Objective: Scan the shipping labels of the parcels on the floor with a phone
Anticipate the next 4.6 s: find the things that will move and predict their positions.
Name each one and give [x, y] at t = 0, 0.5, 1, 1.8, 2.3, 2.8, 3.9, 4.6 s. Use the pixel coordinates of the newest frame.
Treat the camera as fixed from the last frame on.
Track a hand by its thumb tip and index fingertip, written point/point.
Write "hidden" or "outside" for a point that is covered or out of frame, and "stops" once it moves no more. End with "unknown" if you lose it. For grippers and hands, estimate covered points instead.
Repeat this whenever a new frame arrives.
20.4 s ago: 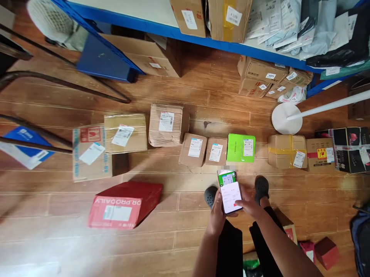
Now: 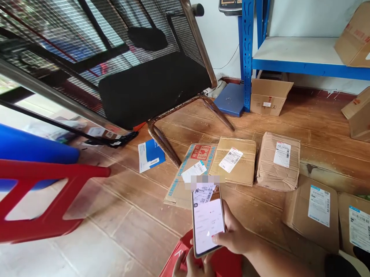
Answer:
smartphone: [208, 219] [208, 218] [194, 213] [178, 207] [173, 201] [169, 202] [174, 219] [174, 225]

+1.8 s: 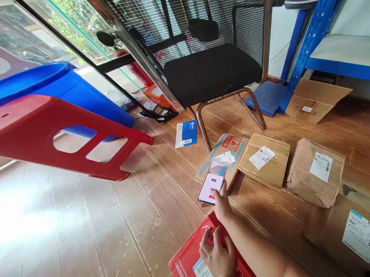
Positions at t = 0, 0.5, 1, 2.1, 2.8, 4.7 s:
smartphone: [212, 185] [210, 178] [209, 178] [213, 194] [213, 199] [222, 213]
right hand: [210, 190]/[217, 176] [207, 184]/[214, 171] [205, 183]/[213, 170] [213, 199]/[213, 188] [212, 219]/[212, 194] [223, 236]/[220, 207]

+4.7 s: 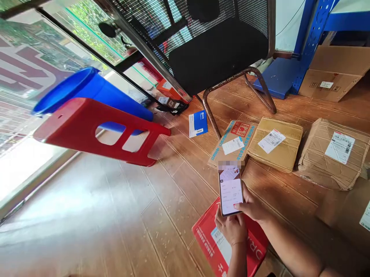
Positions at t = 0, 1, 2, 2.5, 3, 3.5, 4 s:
smartphone: [231, 189] [319, 247] outside outside outside outside [294, 245]
red DR.PRODAILY box: [229, 239] [233, 245] [237, 226] [238, 221] [237, 232] [211, 234] [173, 168]
left hand: [235, 211]/[235, 208] [211, 218]/[209, 210] [212, 210]/[211, 202] [213, 207]/[208, 201] [262, 248]/[263, 225] [231, 257]/[228, 228] [192, 177]/[179, 170]
right hand: [232, 208]/[229, 184] [334, 269]/[296, 219] outside outside outside unknown

